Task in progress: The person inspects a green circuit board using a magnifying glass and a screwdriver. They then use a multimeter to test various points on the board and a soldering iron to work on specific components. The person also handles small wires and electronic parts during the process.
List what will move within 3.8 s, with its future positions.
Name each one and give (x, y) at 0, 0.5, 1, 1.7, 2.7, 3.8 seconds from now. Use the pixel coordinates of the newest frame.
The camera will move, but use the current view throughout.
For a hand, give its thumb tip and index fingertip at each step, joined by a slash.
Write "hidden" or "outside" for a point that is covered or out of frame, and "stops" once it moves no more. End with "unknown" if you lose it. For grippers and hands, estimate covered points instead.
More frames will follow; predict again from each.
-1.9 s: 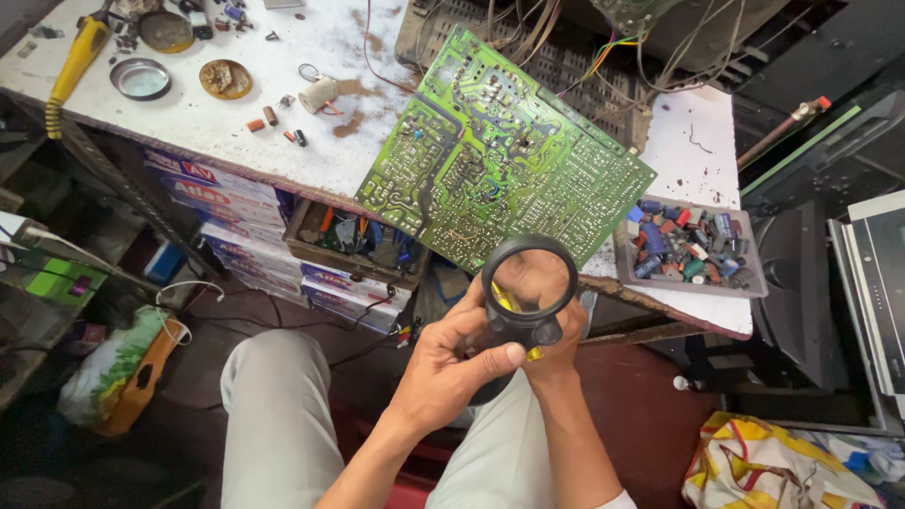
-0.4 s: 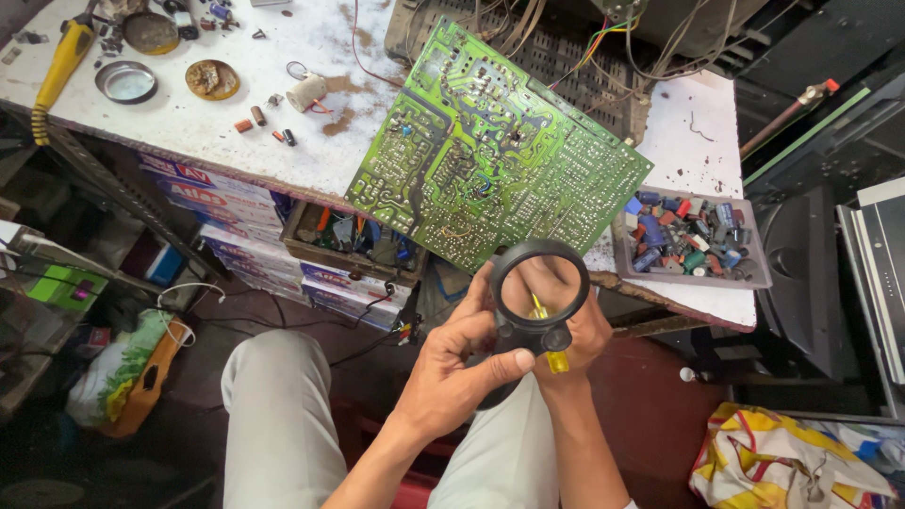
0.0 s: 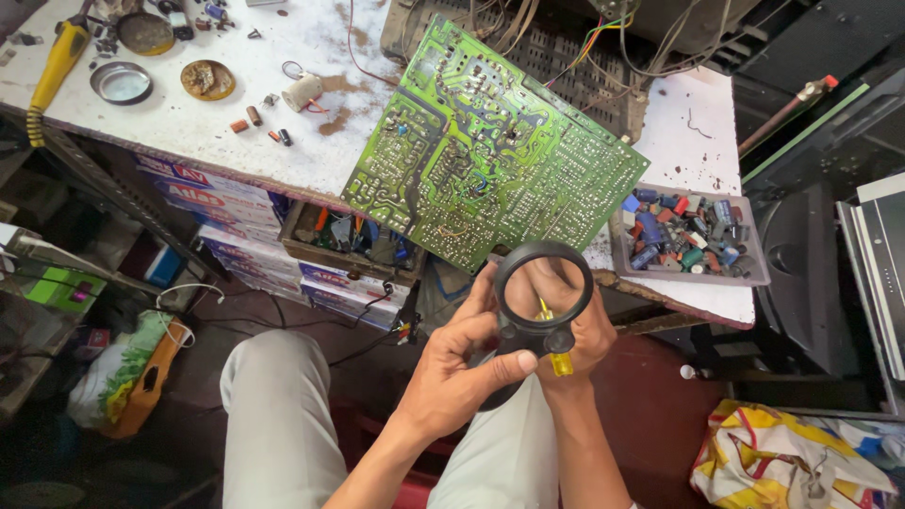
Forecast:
black magnifying glass: (534, 324) (541, 324) (547, 323) (553, 318) (551, 314) (564, 291)
yellow screwdriver: (552, 331) (555, 327) (557, 315) (564, 300) (563, 295) (578, 330)
left hand: (529, 366)/(533, 335) (537, 364)/(539, 335) (542, 363)/(545, 335) (550, 357)/(551, 333) (547, 352)/(548, 331) (561, 331)/(548, 324)
right hand: (517, 278)/(537, 261) (523, 278)/(538, 260) (527, 281)/(551, 257) (535, 272)/(565, 249) (533, 272)/(562, 246) (542, 277)/(550, 254)

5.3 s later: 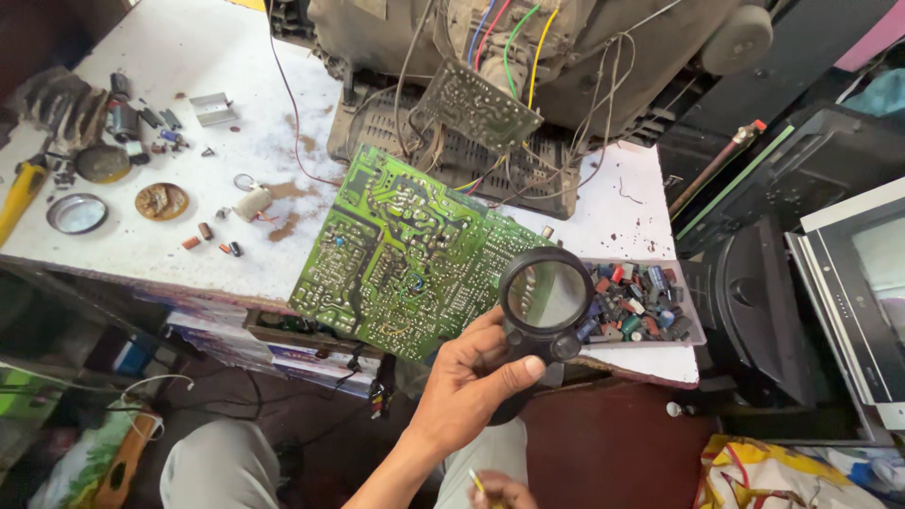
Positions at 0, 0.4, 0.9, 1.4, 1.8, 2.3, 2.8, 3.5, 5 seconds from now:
yellow screwdriver: (485, 493) (593, 444) (579, 330) (568, 320) (565, 318) stops
right hand: (471, 469)/(468, 457) (560, 400)/(568, 396) (548, 290)/(557, 273) (532, 275)/(541, 260) (532, 278)/(543, 262) (532, 281)/(545, 263) (530, 286)/(546, 261) stops

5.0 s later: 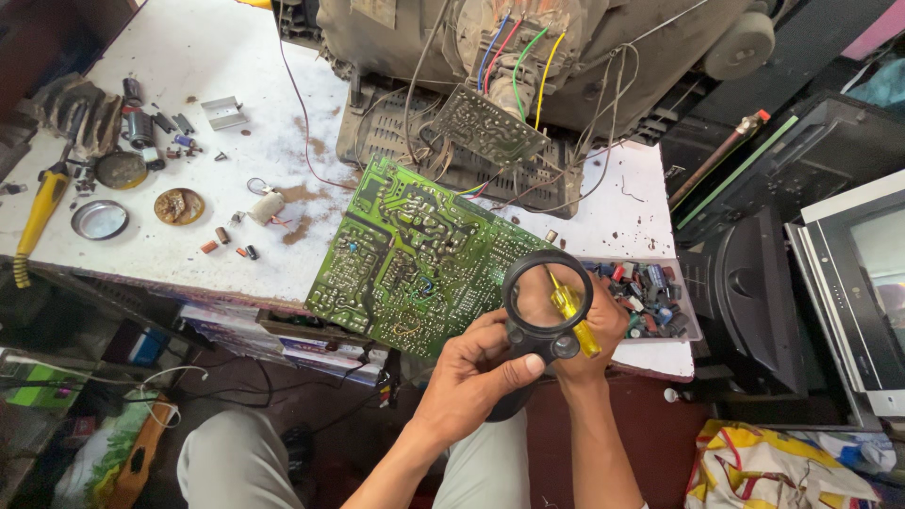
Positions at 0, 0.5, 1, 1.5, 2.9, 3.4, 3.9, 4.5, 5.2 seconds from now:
black magnifying glass: (537, 334) (478, 412) outside (313, 504) (181, 243) hidden hidden hidden hidden
yellow screwdriver: (571, 311) (583, 420) outside (363, 501) (301, 169) stops
black cable with red, yellow and white RCA plugs: (386, 393) (386, 393) (386, 393) (386, 393) hidden hidden (388, 396) (376, 394) (413, 418)
left hand: (536, 367)/(538, 352) (470, 446)/(479, 435) outside outside/(327, 503) (159, 287)/(140, 278) unknown
right hand: (534, 290)/(553, 267) (544, 378)/(546, 370) outside outside/(355, 487) (255, 472)/(254, 459) (433, 500)/(437, 490) (401, 411)/(417, 395) (385, 406)/(384, 397) (420, 424)/(414, 413)

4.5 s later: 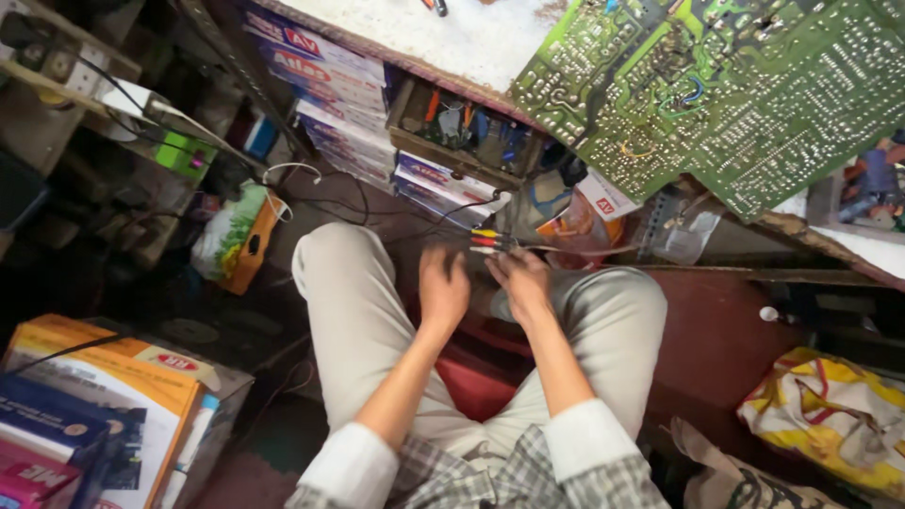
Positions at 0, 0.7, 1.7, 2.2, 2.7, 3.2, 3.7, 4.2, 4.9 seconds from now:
black cable with red, yellow and white RCA plugs: (491, 242) (546, 273) (543, 280) (596, 248) (601, 259) (644, 252) (665, 242) (653, 236) (655, 230)
left hand: (458, 253)/(456, 250) (539, 275)/(546, 261) (504, 273)/(509, 263) (583, 251)/(585, 230) (578, 285)/(571, 219) (503, 252)/(493, 234) (500, 350)/(502, 313) (498, 393)/(497, 380) (496, 353)/(495, 346)
right hand: (499, 255)/(499, 246) (555, 279)/(548, 267) (552, 282)/(555, 276) (587, 289)/(611, 261) (597, 281)/(616, 257) (665, 241)/(697, 235) (662, 227)/(681, 215) (642, 221)/(664, 207) (645, 215)/(663, 201)

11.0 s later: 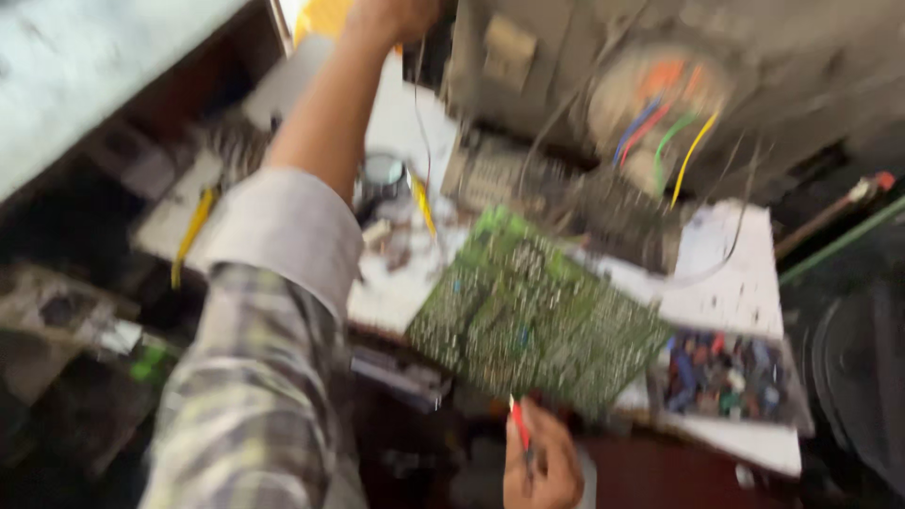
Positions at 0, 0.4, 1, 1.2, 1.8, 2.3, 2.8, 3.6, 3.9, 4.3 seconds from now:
black cable with red, yellow and white RCA plugs: (522, 430) (525, 445) (523, 450) (525, 449) (523, 452) (520, 450) (521, 444) (527, 440) stops
right hand: (512, 418)/(521, 409) (516, 435)/(525, 426) (515, 439)/(524, 430) (516, 438)/(526, 429) (513, 440)/(524, 430) (511, 439)/(523, 430) (512, 436)/(524, 429) (519, 430)/(531, 424) stops

